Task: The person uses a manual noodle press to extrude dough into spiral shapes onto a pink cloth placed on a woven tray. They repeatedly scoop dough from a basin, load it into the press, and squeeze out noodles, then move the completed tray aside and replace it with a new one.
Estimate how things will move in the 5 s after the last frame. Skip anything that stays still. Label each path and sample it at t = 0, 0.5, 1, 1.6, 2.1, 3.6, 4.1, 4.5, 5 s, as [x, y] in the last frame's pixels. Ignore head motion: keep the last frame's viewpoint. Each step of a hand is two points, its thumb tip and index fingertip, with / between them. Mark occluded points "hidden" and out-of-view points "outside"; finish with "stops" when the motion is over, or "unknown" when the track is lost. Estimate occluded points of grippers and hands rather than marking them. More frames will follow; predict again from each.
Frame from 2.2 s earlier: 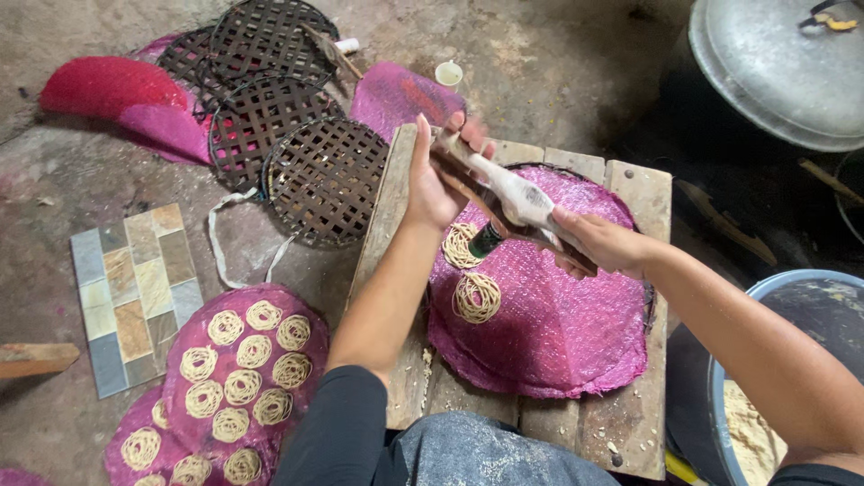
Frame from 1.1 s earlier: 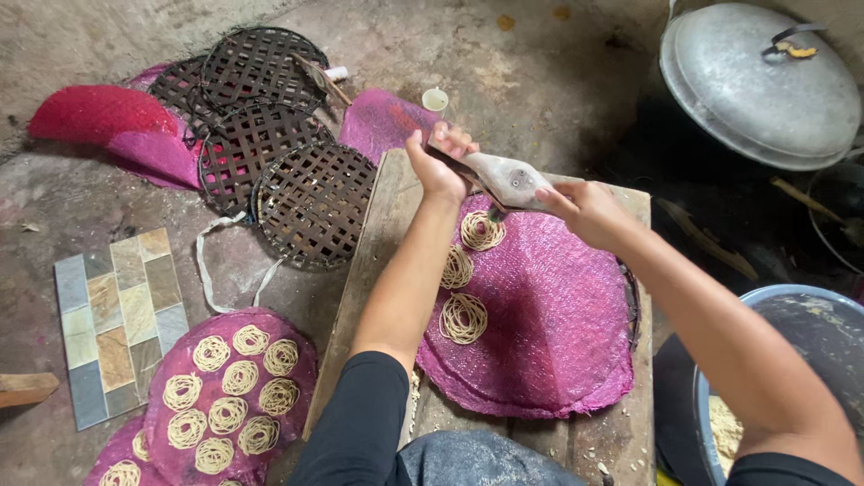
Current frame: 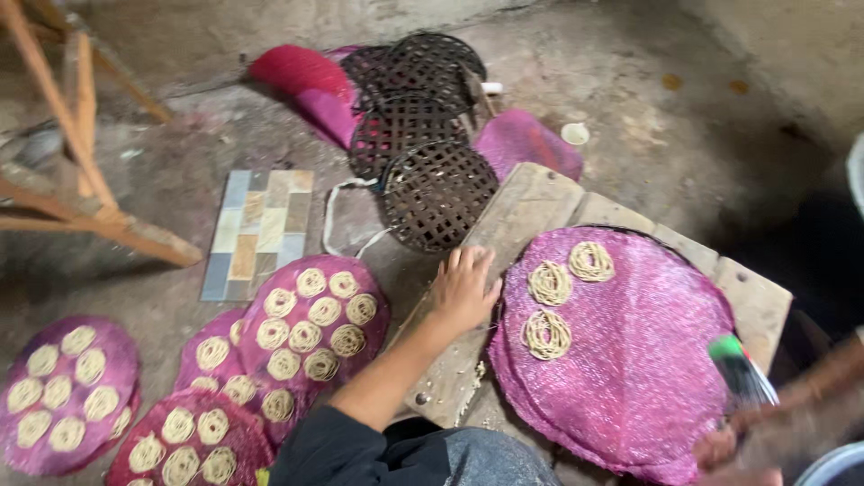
wooden noodle press: [769, 425] [732, 452] outside outside outside outside outside outside outside
woven tray with pink cloth: [618, 351] [611, 362] [607, 378] [584, 389] stops
left hand: [501, 284]/[495, 254] [500, 316]/[496, 294] [535, 265]/[547, 255] outside outside outside outside outside outside
right hand: [797, 420]/[737, 412] [787, 451]/[731, 429] outside outside outside outside outside outside outside

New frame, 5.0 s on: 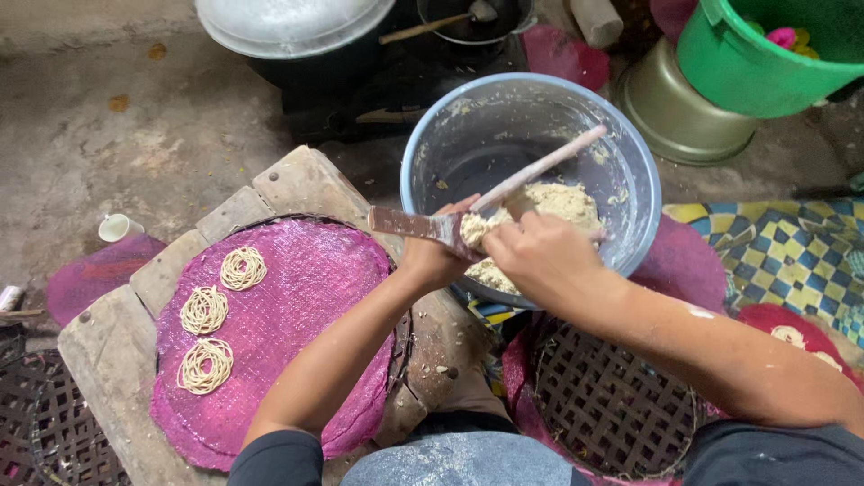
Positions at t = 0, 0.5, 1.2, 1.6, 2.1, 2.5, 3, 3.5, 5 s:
wooden noodle press: [470, 223] [456, 210] [435, 197] [427, 180] [427, 163] [367, 143] [317, 320] [215, 431] [151, 360]
wooden dough spatula: [533, 232] [523, 231] [525, 207] [547, 205] [500, 194] [516, 180] [532, 230] stops
left hand: [491, 251]/[479, 196] [473, 237]/[460, 181] [449, 211]/[434, 154] [446, 204]/[420, 149] [433, 184]/[400, 121] [385, 180]/[375, 157] [340, 368]/[337, 320] [278, 428]/[267, 414] outside/[26, 385]
right hand: [516, 244]/[512, 240] [502, 235]/[497, 224] [546, 219]/[535, 207] [543, 222]/[525, 199] [506, 234]/[495, 203] [527, 225]/[518, 194] [328, 255]/[297, 180] [202, 455]/[120, 437] [183, 338]/[257, 345]

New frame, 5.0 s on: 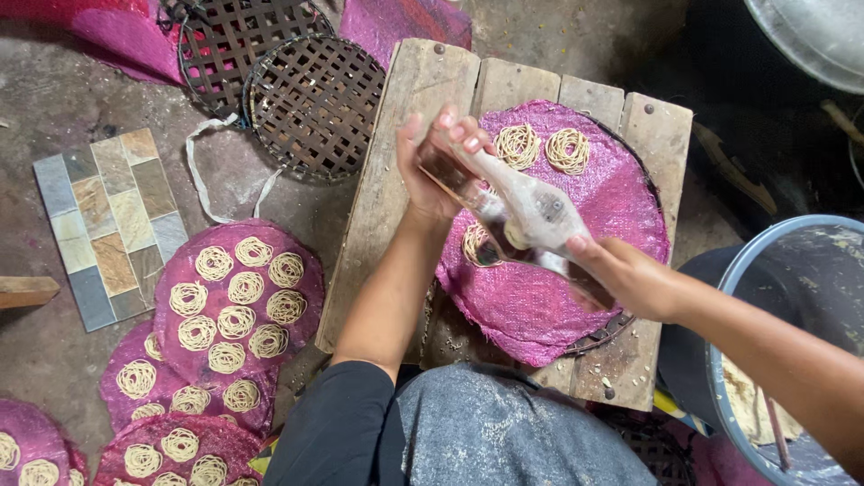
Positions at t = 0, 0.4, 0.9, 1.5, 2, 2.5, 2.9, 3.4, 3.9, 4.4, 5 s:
wooden noodle press: [527, 216] [551, 206] [577, 197] [574, 177] [578, 175] [612, 172] [629, 169] [590, 297] [585, 300] [594, 286] [603, 270]
left hand: [415, 116]/[443, 131] [464, 131]/[489, 140] [476, 208]/[481, 185] [464, 73]/[502, 96] [472, 77]/[508, 98] [526, 111]/[553, 137] [541, 180]/[542, 156] [488, 185]/[522, 217] [482, 204]/[510, 235] [492, 197]/[526, 224] [531, 253]/[532, 243]
right hand: [573, 235]/[573, 282] [590, 229]/[579, 240] [612, 235]/[597, 259] [616, 201]/[610, 237] [622, 194]/[618, 240] [654, 195]/[632, 217] [664, 204]/[635, 212] [639, 312]/[624, 354] [619, 326]/[614, 323] [634, 316]/[622, 313] [646, 310]/[621, 291]

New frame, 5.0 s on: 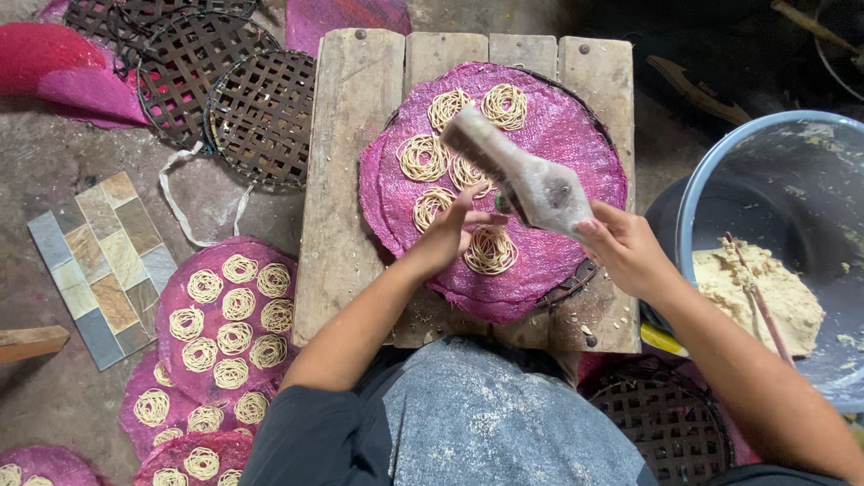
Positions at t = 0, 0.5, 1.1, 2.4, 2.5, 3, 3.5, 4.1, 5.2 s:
wooden noodle press: [540, 193] [681, 235] [694, 211] [726, 278] [725, 279] [723, 265] [720, 264] [524, 292] [759, 269]
woven tray with pink cloth: [494, 192] [494, 192] [527, 167] [503, 187] [503, 187] [505, 193] [516, 187] [510, 205] [510, 205]
left hand: [465, 190]/[474, 185] [399, 238]/[373, 224] [402, 166]/[393, 158] [540, 298]/[545, 288] [542, 295]/[545, 286] [552, 317]/[549, 303] [453, 231]/[447, 197] [515, 324]/[537, 304] [720, 294]/[726, 287]
right hand: [584, 221]/[566, 213] [666, 292]/[631, 255] [694, 260]/[643, 222] [694, 325]/[645, 269] [692, 324]/[642, 269] [690, 320]/[640, 268] [685, 309]/[643, 268] [574, 338]/[588, 275] outside

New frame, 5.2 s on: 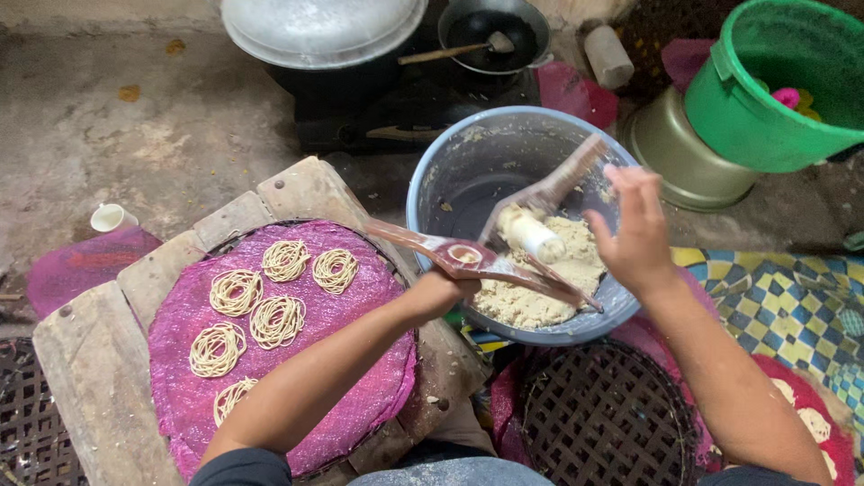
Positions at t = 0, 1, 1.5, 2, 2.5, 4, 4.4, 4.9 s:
wooden noodle press: [493, 250] [455, 229] [425, 204] [462, 235] [443, 208] [431, 252] [386, 229] [314, 369]
wooden dough spatula: [560, 281] [529, 278] [513, 277] [496, 261] [484, 237] [562, 284] [499, 231] [459, 253]
left hand: [484, 288]/[488, 277] [460, 260]/[451, 218] [437, 233]/[429, 200] [475, 273]/[474, 224] [444, 226]/[425, 174] [445, 283]/[444, 247] [388, 280]/[391, 272] [343, 402]/[341, 366]
right hand: [586, 228]/[591, 204] [525, 259]/[537, 265] [540, 286]/[525, 276] [523, 260]/[515, 249] [507, 269]/[496, 234] [491, 284]/[485, 273] [519, 251]/[523, 187] [366, 373]/[342, 335]

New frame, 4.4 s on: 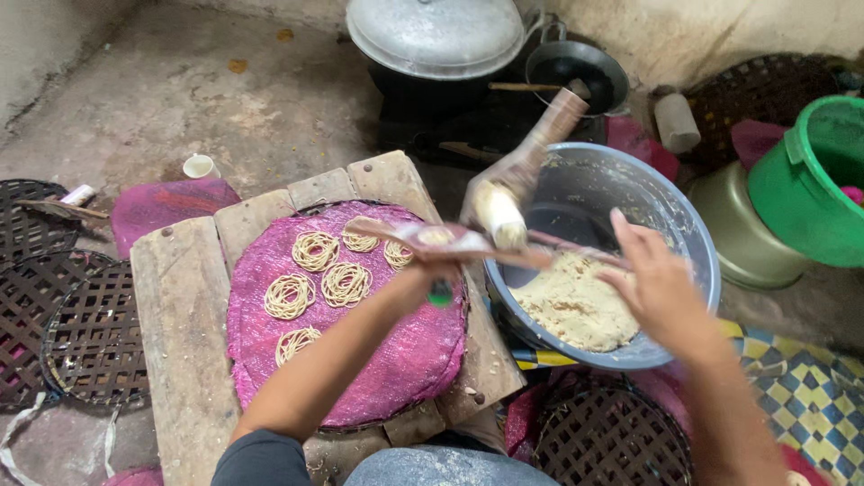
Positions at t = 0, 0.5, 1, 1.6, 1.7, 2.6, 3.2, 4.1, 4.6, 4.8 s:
wooden noodle press: [466, 229] [403, 328] [323, 399] [368, 361] [362, 355] [330, 386] [410, 282] [319, 310] [301, 275] [315, 269]
wooden dough spatula: [581, 251] [496, 238] stops
left hand: [457, 276]/[460, 269] [413, 369]/[417, 336] [361, 444]/[379, 412] [388, 423]/[400, 390] [382, 418]/[391, 389] [336, 436]/[342, 395] [237, 348]/[218, 333] [181, 261]/[239, 216] [183, 247]/[193, 241] [201, 246]/[210, 240]
right hand: [606, 269]/[620, 214] [462, 337]/[451, 298] [366, 448]/[327, 384] [404, 380]/[402, 365] [422, 363]/[419, 353] [534, 288]/[521, 267] [417, 373]/[404, 321] [384, 292]/[380, 349] [343, 275]/[376, 307] [352, 266]/[390, 298]

